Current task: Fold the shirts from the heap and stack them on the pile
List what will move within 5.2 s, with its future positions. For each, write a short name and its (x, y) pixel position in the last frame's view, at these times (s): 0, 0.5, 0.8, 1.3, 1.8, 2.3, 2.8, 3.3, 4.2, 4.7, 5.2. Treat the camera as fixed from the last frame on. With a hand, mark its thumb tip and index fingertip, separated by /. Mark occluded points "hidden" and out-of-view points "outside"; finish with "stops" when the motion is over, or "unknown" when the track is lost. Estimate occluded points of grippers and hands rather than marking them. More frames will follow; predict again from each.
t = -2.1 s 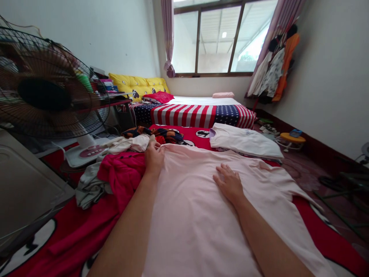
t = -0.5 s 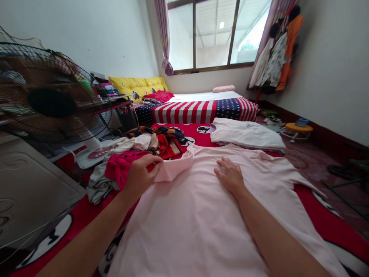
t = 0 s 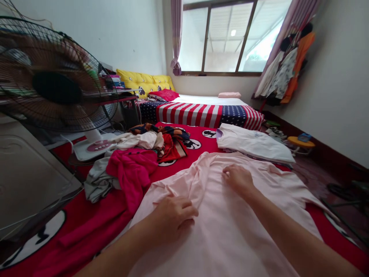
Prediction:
light pink T-shirt: (222, 215) (216, 210) (205, 197) (204, 203) (215, 201) (216, 199) (216, 202) (215, 216) (229, 219) (221, 206) (220, 205)
left hand: (191, 222)/(196, 219) (169, 202)/(171, 203) (148, 149)/(145, 146) (173, 150)/(177, 148) (195, 151)/(192, 149) (203, 157)/(204, 147) (208, 164)/(204, 154) (210, 190)/(209, 174) (219, 192)/(216, 176) stops
right hand: (223, 172)/(222, 169) (207, 152)/(206, 153) (208, 134)/(208, 133) (219, 147)/(218, 144) (237, 160)/(238, 162) (234, 158)/(232, 154) (236, 163)/(239, 155) (225, 196)/(223, 178) (271, 190)/(267, 183) (280, 170)/(282, 172) (284, 167)/(286, 167)

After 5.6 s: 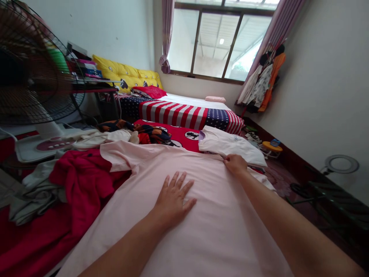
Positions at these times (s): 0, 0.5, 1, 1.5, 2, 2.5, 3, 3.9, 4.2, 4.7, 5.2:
light pink T-shirt: (196, 209) (196, 219) (196, 219) (196, 219) (196, 219) (196, 219) (192, 224) (195, 228) (197, 234) (195, 241) (188, 216)
right hand: (225, 160)/(226, 161) (209, 183)/(212, 169) (216, 187)/(220, 172) unknown

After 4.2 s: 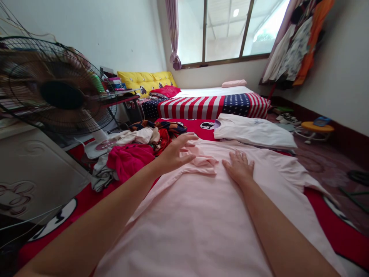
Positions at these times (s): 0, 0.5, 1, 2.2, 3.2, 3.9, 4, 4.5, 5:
light pink T-shirt: (210, 200) (211, 209) (206, 194) (204, 194) (207, 199) (213, 201) (214, 201) (210, 196) (209, 207)
left hand: (197, 157)/(200, 140) (151, 199)/(156, 194) (188, 159)/(186, 152) (188, 160)/(184, 151) (197, 171)/(196, 165) (195, 171)/(198, 170) (195, 172)/(198, 170) (195, 171)/(198, 168) (186, 159)/(190, 155)
right hand: (225, 159)/(230, 153) (219, 154)/(216, 155) (193, 136)/(192, 137) (206, 155)/(211, 156) (214, 165)/(208, 166) (224, 160)/(227, 165) (226, 156)/(227, 158) (205, 147)/(210, 151) (217, 162)/(228, 166)

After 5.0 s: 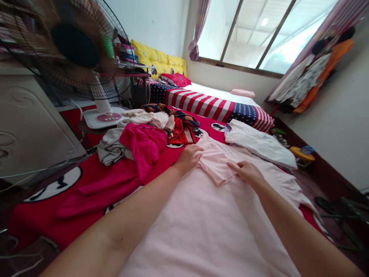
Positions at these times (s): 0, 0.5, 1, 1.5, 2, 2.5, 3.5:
light pink T-shirt: (216, 204) (216, 210) (239, 226) (244, 213) (236, 192) (230, 178) (248, 221)
left hand: (201, 154)/(205, 152) (155, 212)/(149, 201) (184, 225)/(180, 219) outside (230, 190)/(224, 171) (231, 187)/(224, 168) (226, 191)/(222, 174)
right hand: (228, 164)/(235, 170) (222, 165)/(227, 163) (233, 147)/(230, 145) (250, 159)/(250, 158) (221, 145)/(216, 142) (209, 132)/(208, 134) (253, 214)/(245, 203)

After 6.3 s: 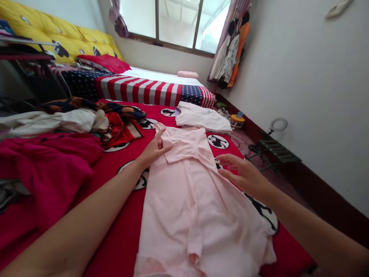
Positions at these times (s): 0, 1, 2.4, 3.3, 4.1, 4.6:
light pink T-shirt: (193, 192) (182, 183) (181, 174) (184, 176) (183, 173) (183, 172)
left hand: (173, 146)/(165, 128) (157, 139)/(163, 134) (157, 139)/(159, 130) (164, 142)/(165, 134) (180, 153)/(175, 141) (181, 153)/(172, 140)

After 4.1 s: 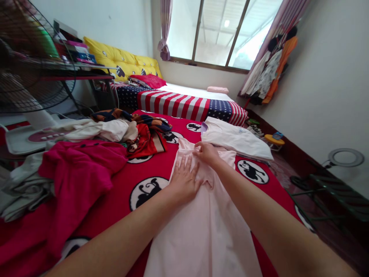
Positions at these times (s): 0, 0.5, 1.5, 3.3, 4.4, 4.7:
light pink T-shirt: (203, 206) (203, 205) (204, 221) (215, 243) (209, 208) (209, 208)
left hand: (203, 179)/(198, 162) (203, 178)/(195, 160) (194, 174)/(189, 159) outside unknown
right hand: (196, 150)/(196, 148) (197, 147)/(194, 144) (221, 175)/(221, 163) outside (196, 173)/(191, 175) (197, 158)/(195, 162)

